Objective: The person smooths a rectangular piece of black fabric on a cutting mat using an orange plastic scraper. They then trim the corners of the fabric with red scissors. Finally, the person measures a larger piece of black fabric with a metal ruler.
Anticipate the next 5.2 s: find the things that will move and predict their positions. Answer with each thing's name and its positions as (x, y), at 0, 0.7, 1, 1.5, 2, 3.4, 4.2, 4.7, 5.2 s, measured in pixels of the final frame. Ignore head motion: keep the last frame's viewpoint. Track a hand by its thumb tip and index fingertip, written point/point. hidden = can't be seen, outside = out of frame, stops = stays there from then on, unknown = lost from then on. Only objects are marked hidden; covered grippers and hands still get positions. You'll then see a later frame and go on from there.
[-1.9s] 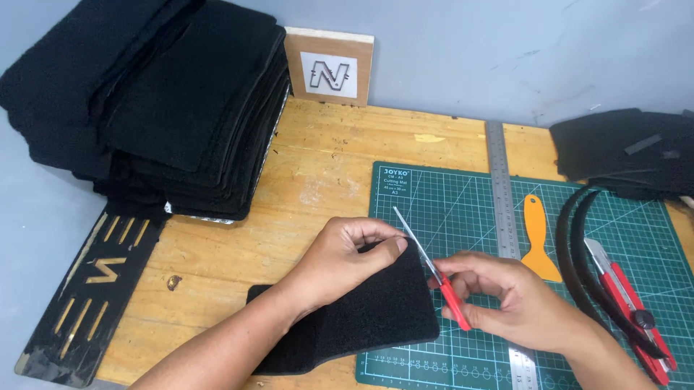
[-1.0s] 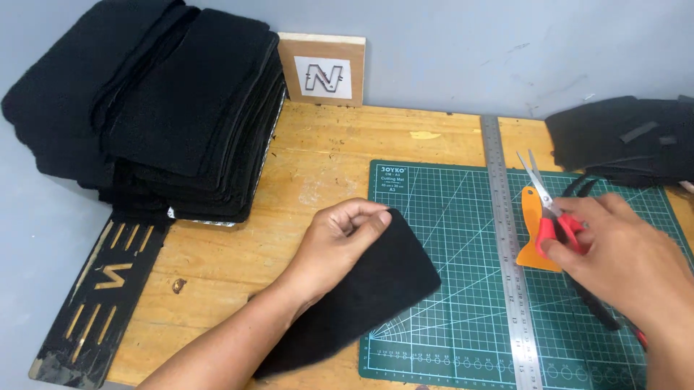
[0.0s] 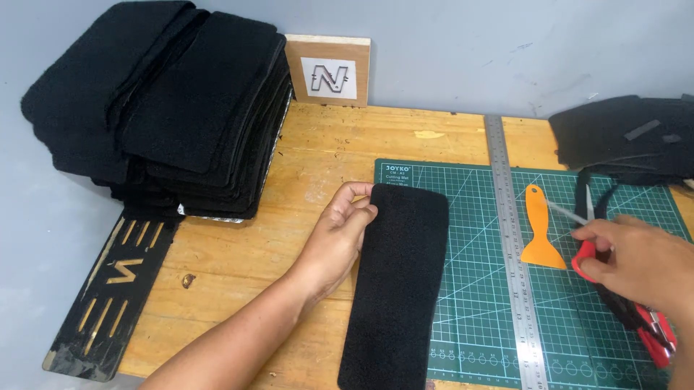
small rectangular black fabric piece: (396, 287) (422, 283) (450, 254) (501, 174) (484, 176) (465, 196) (471, 225) (447, 236) (435, 229)
left hand: (376, 210)/(380, 195) (396, 220)/(399, 196) (420, 250)/(419, 235) (406, 228)/(405, 222) (382, 204)/(386, 201) (378, 194)/(378, 195) (405, 239)/(406, 221) (404, 228)/(415, 208) (396, 214)/(402, 207)
right hand: (586, 261)/(579, 238) (463, 256)/(472, 249) (489, 219)/(498, 235) (544, 184)/(561, 196) (542, 195)/(555, 182) (536, 198)/(554, 192) (543, 202)/(559, 188) (508, 221)/(514, 188) (490, 232)/(497, 191)

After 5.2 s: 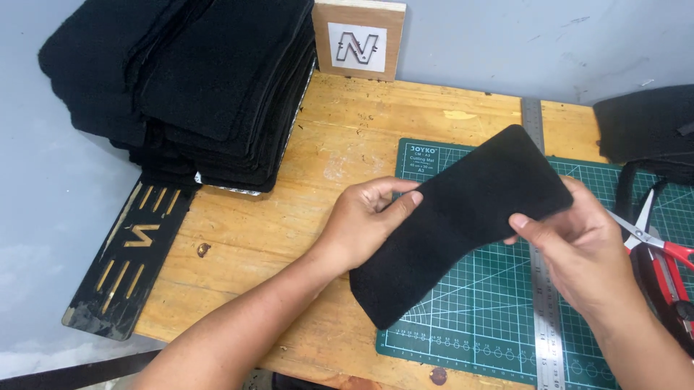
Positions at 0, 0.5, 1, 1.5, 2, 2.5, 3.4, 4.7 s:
small rectangular black fabric piece: (458, 217) (436, 176) (247, 77) (226, 58) (219, 57) stops
left hand: (417, 198)/(423, 191) (385, 181)/(388, 167) (190, 86)/(153, 79) (250, 113)/(225, 84) (258, 119)/(229, 88) (380, 217)/(380, 193) (422, 282)/(420, 240) (420, 281)/(423, 240)
right hand: (516, 224)/(529, 181) (457, 163)/(467, 154) (298, 7)/outside (238, 63)/(241, 32) (299, 125)/(308, 96) (486, 245)/(483, 211) (540, 270)/(534, 230) (553, 262)/(558, 229)

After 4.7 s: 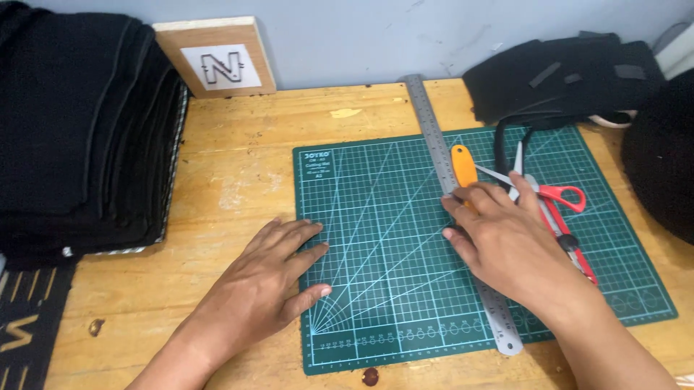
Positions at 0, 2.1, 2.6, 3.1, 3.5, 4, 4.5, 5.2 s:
red-handled scissors: (526, 186) (526, 186) (526, 186) (526, 186) (526, 186) (526, 186) (507, 164) (512, 167)
metal ruler: (447, 184) (447, 184) (447, 184) (447, 184) (447, 184) (447, 184) (447, 184) (450, 205)
long rolled black fabric strip: (664, 157) outside outside outside outside outside (670, 204) (663, 216)
left hand: (328, 290)/(327, 248) (329, 296)/(327, 251) (326, 295)/(325, 247) (327, 293)/(327, 249) (376, 303)/(380, 262) (516, 321)/(548, 277) (521, 300)/(535, 254) (487, 358)/(489, 322)
right hand: (448, 233)/(447, 201) outside unknown

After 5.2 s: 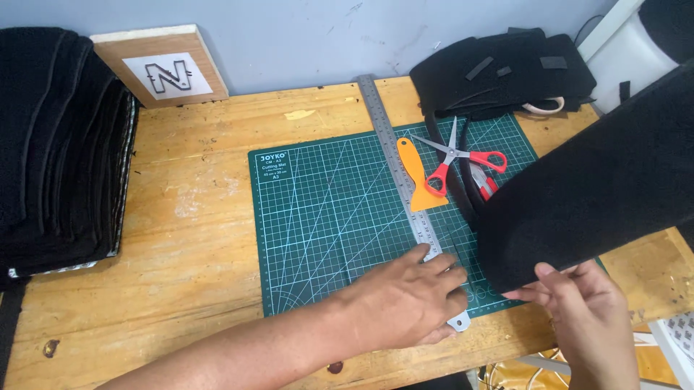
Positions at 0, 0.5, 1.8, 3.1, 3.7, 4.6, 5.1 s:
metal ruler: (407, 196) (411, 194) (399, 196) (393, 198) (383, 200) (364, 201) (361, 201)
long rolled black fabric strip: (586, 190) (576, 201) (556, 195) (550, 199) (529, 205) (520, 208) (512, 210)
left hand: (449, 335)/(450, 302) (459, 326)/(456, 315) (429, 340)/(423, 286) (388, 297)/(395, 296) (362, 306)/(375, 297) (328, 316)/(347, 305) (325, 313)/(342, 299)
right hand: (546, 270)/(554, 283) (523, 282)/(529, 287) (427, 307)/(428, 346) (629, 255)/(588, 209) (653, 232)/(629, 208) (656, 247)/(641, 230) (475, 273)/(474, 305)

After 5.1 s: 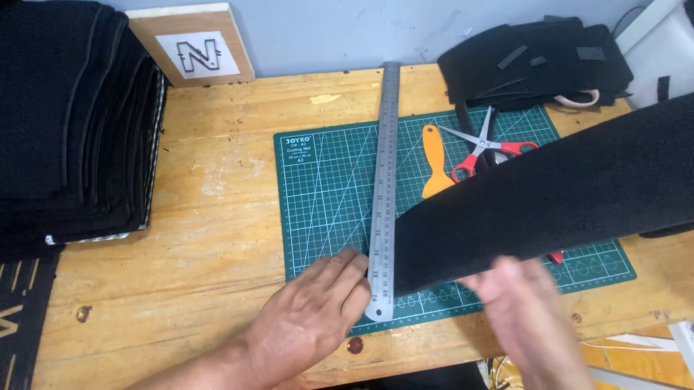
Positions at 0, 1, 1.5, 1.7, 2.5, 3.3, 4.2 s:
metal ruler: (385, 186) (376, 190) (370, 190) (368, 188) (362, 188) stops
long rolled black fabric strip: (542, 200) (490, 239) (481, 241) (472, 242) (455, 248) (467, 248) (495, 238)
left hand: (348, 293)/(364, 280) (350, 281)/(364, 270) (321, 286)/(335, 288) (317, 295)/(317, 301) (313, 327)/(309, 287) stops
right hand: (498, 263)/(496, 294) (497, 263)/(482, 303) (532, 249)/(537, 304) (528, 250)/(564, 304) (493, 319)/(503, 288) (487, 320)/(495, 289) (558, 276)/(578, 241)

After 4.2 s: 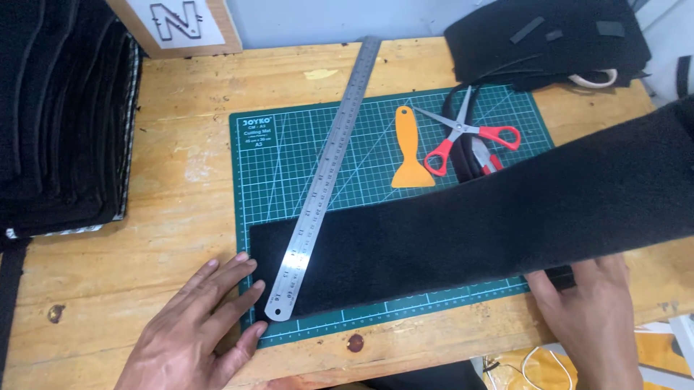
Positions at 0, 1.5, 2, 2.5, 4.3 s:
long rolled black fabric strip: (466, 230) (485, 228) (491, 228) (546, 220) (518, 227)
left hand: (264, 330)/(260, 286) (261, 316)/(234, 299) (274, 307)/(251, 276) (567, 210)/(542, 155) (592, 161)/(556, 134)
right hand: (532, 268)/(555, 231) (628, 227)/(629, 247) (688, 207)/outside (665, 193)/(669, 166) outside

